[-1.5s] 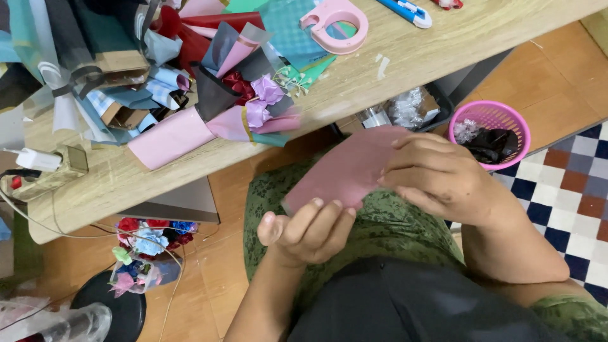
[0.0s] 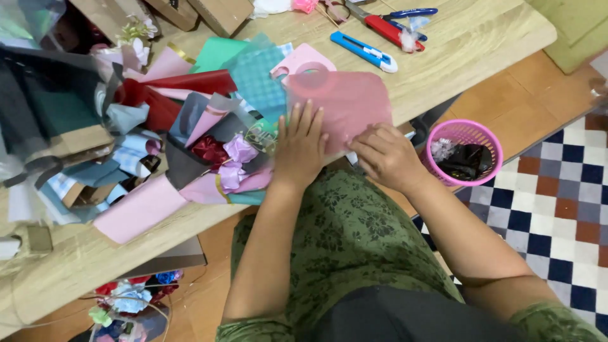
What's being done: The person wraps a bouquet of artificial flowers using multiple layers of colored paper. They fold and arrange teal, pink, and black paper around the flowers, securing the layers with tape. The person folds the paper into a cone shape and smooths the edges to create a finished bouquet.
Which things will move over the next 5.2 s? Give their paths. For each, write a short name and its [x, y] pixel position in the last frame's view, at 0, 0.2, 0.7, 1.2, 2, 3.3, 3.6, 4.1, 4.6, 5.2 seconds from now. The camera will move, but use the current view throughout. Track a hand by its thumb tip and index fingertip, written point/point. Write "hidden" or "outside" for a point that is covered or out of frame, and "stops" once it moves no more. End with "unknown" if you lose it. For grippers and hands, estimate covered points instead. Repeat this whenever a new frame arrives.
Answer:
translucent dusty-pink paper sheet: [342, 107] [352, 116] [352, 113] [351, 114] [352, 115] [351, 114] [350, 114] [349, 115] [348, 115] [350, 119]
right hand: [353, 147]/[351, 144] [360, 158]/[355, 137] [348, 164]/[336, 140] [343, 168]/[327, 144] [340, 174]/[327, 146] [339, 176]/[334, 147] [336, 174]/[334, 146] [330, 154]/[332, 153] [334, 158]/[342, 156] [365, 174]/[370, 172]

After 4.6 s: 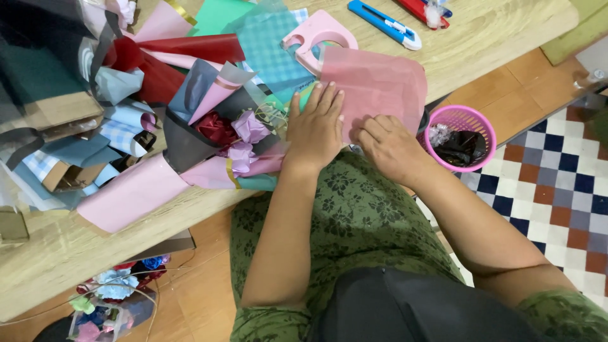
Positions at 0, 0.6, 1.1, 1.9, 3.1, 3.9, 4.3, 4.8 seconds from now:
translucent dusty-pink paper sheet: [371, 93] [372, 98] [371, 98] [372, 97] [370, 96] [371, 105] stops
left hand: [342, 114]/[342, 91] [342, 115]/[342, 92] [359, 126]/[341, 93] [363, 136]/[340, 93] [370, 146]/[339, 91] [350, 136]/[343, 99] [345, 138]/[343, 98] [345, 129]/[344, 98]
right hand: [354, 140]/[362, 139] [385, 158]/[389, 156] [397, 161]/[398, 160] [439, 144]/[438, 145] [519, 76]/[520, 79] [432, 5]/[433, 11] [434, 4]/outside outside

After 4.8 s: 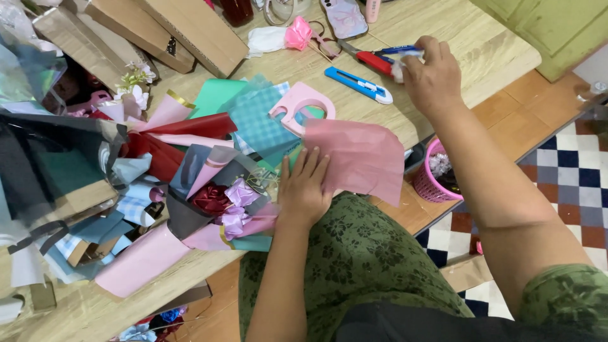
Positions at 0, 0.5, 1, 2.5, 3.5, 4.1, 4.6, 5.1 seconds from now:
translucent dusty-pink paper sheet: [353, 159] [335, 151] [277, 118] [282, 154] stops
paper-wrapped bouquet with pink base: [193, 216] [193, 216] [193, 216] [193, 219] [202, 288] [223, 260] [211, 270] [222, 256]
pink tape dispenser: [302, 107] [302, 107] [318, 88] [293, 160] stops
left hand: [331, 183]/[327, 155] [304, 184]/[314, 154] [272, 144]/[250, 137] [173, 274]/[148, 246] outside/[241, 322] [282, 329]/[246, 270] [320, 306]/[245, 287] [323, 296]/[268, 269]
right hand: [408, 60]/[409, 60] [349, 120]/[340, 103] [332, 124]/[328, 114] [338, 131]/[333, 104] outside/[330, 316] [334, 331]/[328, 313] outside/[333, 328] [337, 332]/[335, 321]

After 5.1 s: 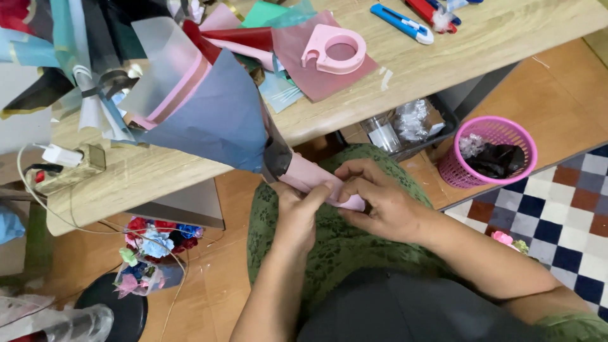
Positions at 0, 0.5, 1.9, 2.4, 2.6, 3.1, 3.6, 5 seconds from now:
paper-wrapped bouquet with pink base: [249, 135] [258, 131] [336, 126] [348, 127] [349, 132] [346, 131] [359, 132] [345, 129]
left hand: [332, 184]/[286, 164] [326, 179]/[261, 157] [367, 204]/[296, 150] [363, 197]/[304, 146] [352, 196]/[307, 147] [340, 203]/[315, 150] [341, 209]/[326, 149] [321, 193]/[315, 152]
right hand: [338, 209]/[339, 196] [337, 219]/[328, 198] [358, 176]/[359, 166] [364, 168]/[359, 156] [374, 163]/[357, 159] [376, 169]/[362, 169] [385, 170]/[371, 174] [362, 180]/[367, 173]

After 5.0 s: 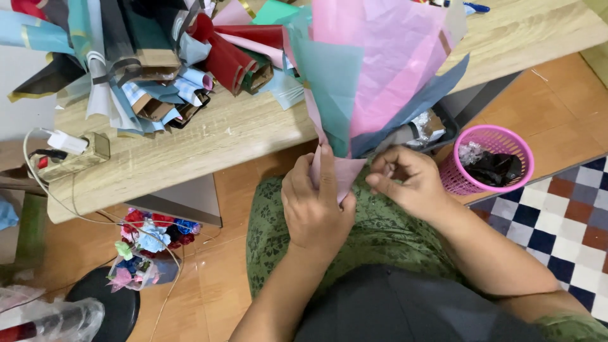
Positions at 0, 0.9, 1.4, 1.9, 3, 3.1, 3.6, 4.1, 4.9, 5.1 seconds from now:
paper-wrapped bouquet with pink base: [356, 123] [355, 124] [355, 127] [364, 129] [300, 109] [300, 107] [294, 100] [270, 87] [261, 103] [277, 95]
left hand: [329, 187]/[326, 144] [337, 178]/[321, 142] [353, 197]/[312, 140] [365, 207]/[323, 144] [306, 171]/[316, 146] [306, 169]/[313, 145] [308, 158]/[309, 136] [327, 147]/[291, 115] [341, 190]/[290, 128] [347, 192]/[283, 126]
right hand: [368, 176]/[374, 170] [361, 167]/[363, 169] [369, 174]/[370, 178] [389, 172]/[388, 174] [466, 32]/[468, 36] [476, 9]/[474, 12] [442, 41]/[446, 35] [389, 135]/[388, 110] [376, 222]/[381, 164] [375, 219]/[382, 163]

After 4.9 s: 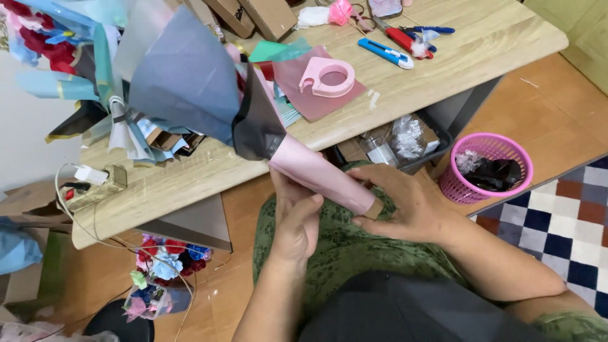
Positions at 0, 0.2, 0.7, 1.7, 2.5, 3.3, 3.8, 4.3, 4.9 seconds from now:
paper-wrapped bouquet with pink base: [249, 125] [261, 118] [298, 116] [295, 119] [296, 128] [274, 124] [255, 138] [276, 138] [279, 139]
left hand: [322, 194]/[277, 146] [328, 195]/[271, 144] [333, 191]/[276, 144] [321, 198]/[279, 154] [307, 201]/[284, 157] [308, 195]/[265, 154] [323, 198]/[272, 153] [330, 204]/[275, 169] [332, 202]/[274, 169]
right hand: [355, 220]/[353, 168] [355, 218]/[354, 167] [355, 250]/[355, 189] [357, 246]/[353, 193] [348, 269]/[329, 210] [357, 255]/[351, 184] [345, 230]/[348, 192] [336, 223]/[333, 201] [337, 220]/[331, 202]

